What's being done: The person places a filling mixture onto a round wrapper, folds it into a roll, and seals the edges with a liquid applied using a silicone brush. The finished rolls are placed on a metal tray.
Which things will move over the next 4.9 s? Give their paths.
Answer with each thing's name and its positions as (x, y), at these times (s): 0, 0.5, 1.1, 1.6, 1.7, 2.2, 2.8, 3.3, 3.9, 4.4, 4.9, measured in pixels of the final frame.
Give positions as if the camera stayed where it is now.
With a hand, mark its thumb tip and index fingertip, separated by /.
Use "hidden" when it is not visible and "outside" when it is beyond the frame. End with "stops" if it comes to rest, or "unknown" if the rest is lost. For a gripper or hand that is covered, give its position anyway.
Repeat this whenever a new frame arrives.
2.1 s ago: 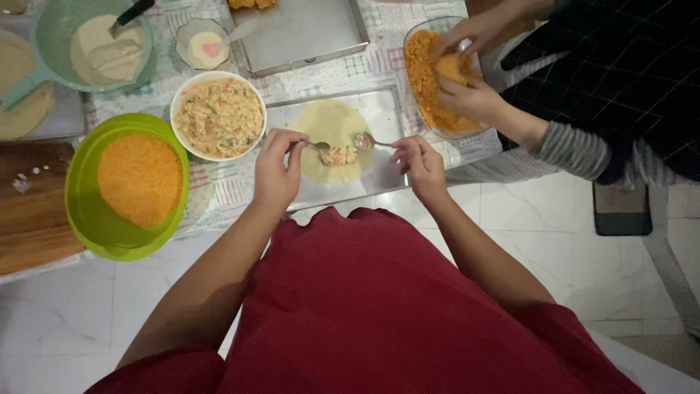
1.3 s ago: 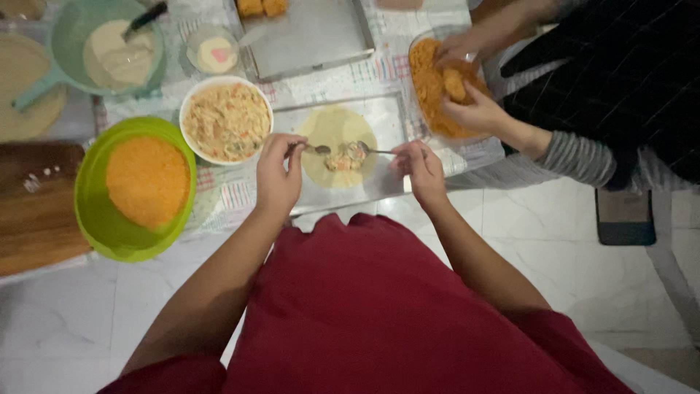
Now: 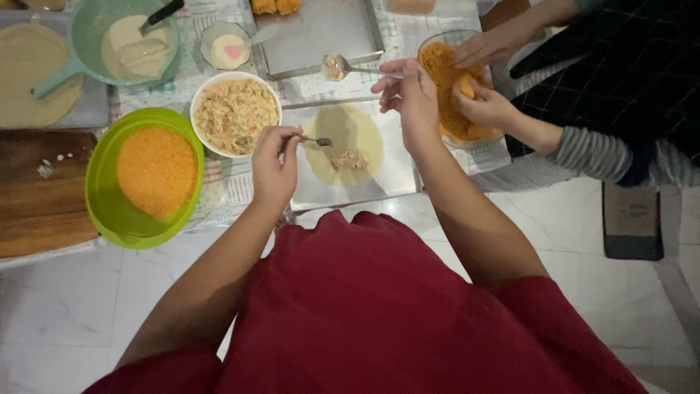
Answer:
small metal spoon: (311, 139) (315, 147) (307, 152) (312, 154) (311, 154) (307, 152) (300, 158) (206, 136) (192, 140) (188, 134) (206, 117)
large metal spoon: (364, 70) (387, 151) (394, 155) (390, 160) (387, 163) (367, 156) (373, 156) (317, 126) (245, 132) (262, 130) (304, 113)
left hand: (295, 140)/(298, 133) (306, 148)/(308, 140) (297, 151)/(299, 145) (300, 152)/(302, 146) (299, 152)/(301, 146) (293, 153)/(295, 147) (286, 161)/(288, 154) (194, 143)/(196, 136) (185, 144)/(188, 134) (179, 137)/(182, 131) (185, 124)/(185, 116)
right hand: (413, 63)/(387, 73) (426, 140)/(406, 151) (430, 151)/(412, 159) (425, 157)/(406, 163) (419, 158)/(401, 166) (398, 150)/(383, 158) (408, 146)/(391, 155) (361, 116)/(342, 127) (267, 132)/(259, 136) (288, 117)/(276, 129) (344, 101)/(326, 111)

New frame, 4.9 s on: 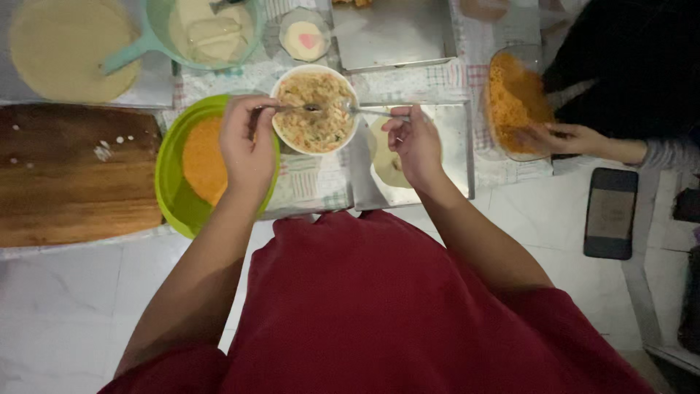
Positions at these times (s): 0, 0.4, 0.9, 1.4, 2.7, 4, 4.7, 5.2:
small metal spoon: (293, 107) (398, 137) (414, 164) (404, 170) (400, 169) (399, 161) (384, 140) (267, 107)
large metal spoon: (374, 112) (455, 149) (456, 161) (455, 165) (466, 169) (476, 168) (443, 153) (345, 107)
left hand: (270, 111)/(273, 104) (382, 144)/(392, 137) (407, 172)/(416, 165) (392, 176)/(397, 170) (389, 176)/(392, 170) (393, 162)/(396, 156) (370, 142)/(373, 135) (256, 105)/(249, 91)
right hand: (419, 106)/(396, 113) (498, 143)/(475, 150) (490, 156)/(467, 162) (487, 161)/(466, 167) (501, 163)/(478, 168) (507, 172)/(486, 177) (469, 161)/(454, 164) (379, 100)/(360, 105)

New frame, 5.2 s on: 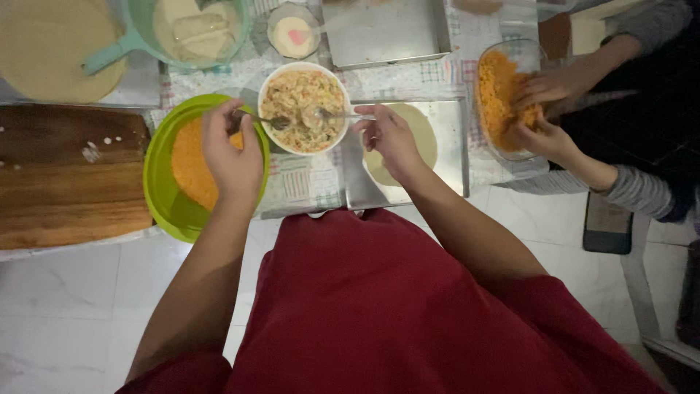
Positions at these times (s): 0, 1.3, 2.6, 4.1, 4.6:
small metal spoon: (260, 119) (313, 104) stops
round pale yellow wrapper: (413, 140) (389, 146) (393, 141) stops
left hand: (248, 120)/(241, 105) (388, 197)/(390, 189) (400, 175)/(401, 169) (396, 161)/(404, 134) (390, 164)/(399, 141)
right hand: (380, 107)/(360, 111) (418, 191)/(419, 184) (425, 177)/(430, 170) (427, 162)/(427, 145) (428, 164)/(427, 145)

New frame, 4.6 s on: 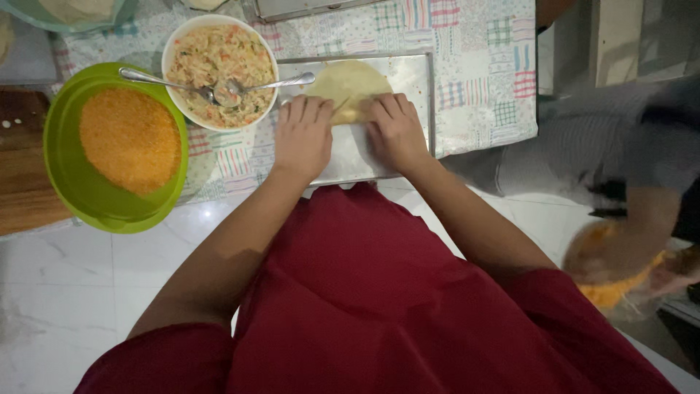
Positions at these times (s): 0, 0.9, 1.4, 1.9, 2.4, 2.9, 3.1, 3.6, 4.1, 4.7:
round pale yellow wrapper: (349, 94) (355, 91) (341, 91) (330, 91) (326, 93) (330, 99) (336, 97) (343, 94) (353, 93) (352, 91)
left hand: (328, 131)/(334, 104) (348, 130)/(352, 108) (345, 134)/(353, 111) (342, 129)/(347, 112) (338, 129)/(345, 114) (304, 162)/(305, 124) (320, 170)/(311, 127) (336, 159)/(323, 127) (329, 132)/(323, 122) (323, 128)/(319, 110)
right hand: (371, 126)/(365, 106) (372, 130)/(365, 104) (369, 128)/(370, 100) (346, 153)/(356, 122) (341, 150)/(351, 116) (347, 152)/(363, 116) (353, 155)/(368, 120) (340, 153)/(324, 117) (354, 151)/(340, 119) (339, 155)/(334, 116)

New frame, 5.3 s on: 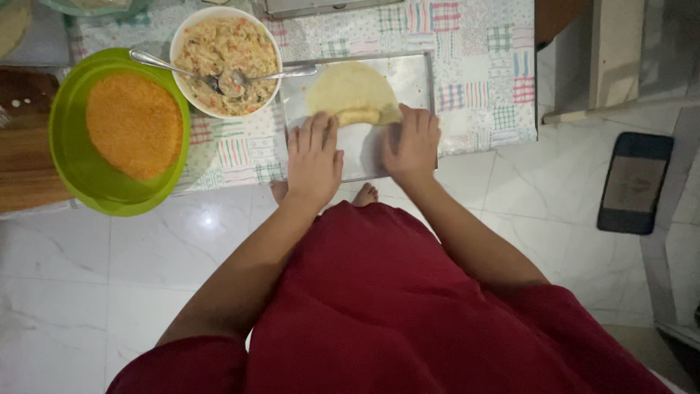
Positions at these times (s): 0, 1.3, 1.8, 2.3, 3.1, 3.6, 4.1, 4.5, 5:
round pale yellow wrapper: (352, 96) (347, 135) (361, 95) (385, 97) (419, 97) (434, 77) (421, 112) (422, 109) (428, 102)
left hand: (340, 154)/(331, 116) (375, 118)/(379, 119) (364, 132)/(376, 126) (384, 154)/(401, 121) (394, 144)/(382, 124) (403, 144)/(387, 135) (402, 127)/(389, 118) (393, 119)/(386, 118) (421, 123)/(416, 112)
right hand: (389, 134)/(401, 105) (376, 136)/(393, 123) (381, 148)/(388, 128) (410, 148)/(410, 125) (440, 130)/(443, 116) (407, 118)/(389, 107) (402, 103)/(388, 92) (399, 96)/(396, 93) (426, 90)/(423, 86)

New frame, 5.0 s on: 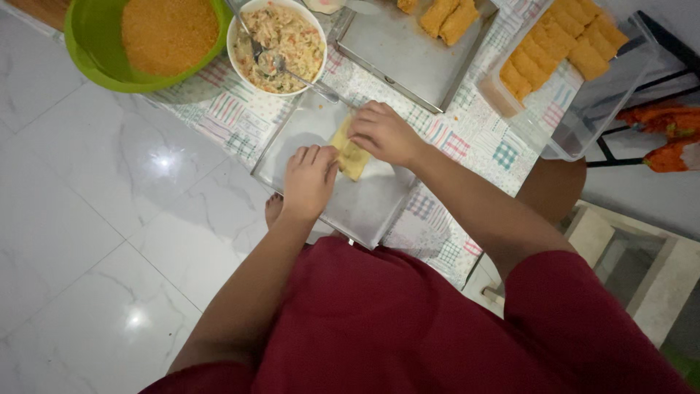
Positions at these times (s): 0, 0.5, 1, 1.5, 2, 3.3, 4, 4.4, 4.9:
round pale yellow wrapper: (350, 152) (355, 144) (345, 148) (331, 143) (348, 121) stops
pink silicone brush with clear handle: (355, 5) (355, 5) (355, 5) (355, 5) (355, 5) outside outside outside outside
left hand: (336, 165)/(335, 154) (339, 176)/(346, 161) (327, 180)/(337, 166) (318, 174)/(318, 163) (269, 139)/(261, 136) outside outside outside outside
right hand: (355, 143)/(354, 138) (378, 151)/(368, 133) (338, 180)/(343, 168) (323, 180)/(339, 168) (332, 153)/(332, 147) outside outside outside outside

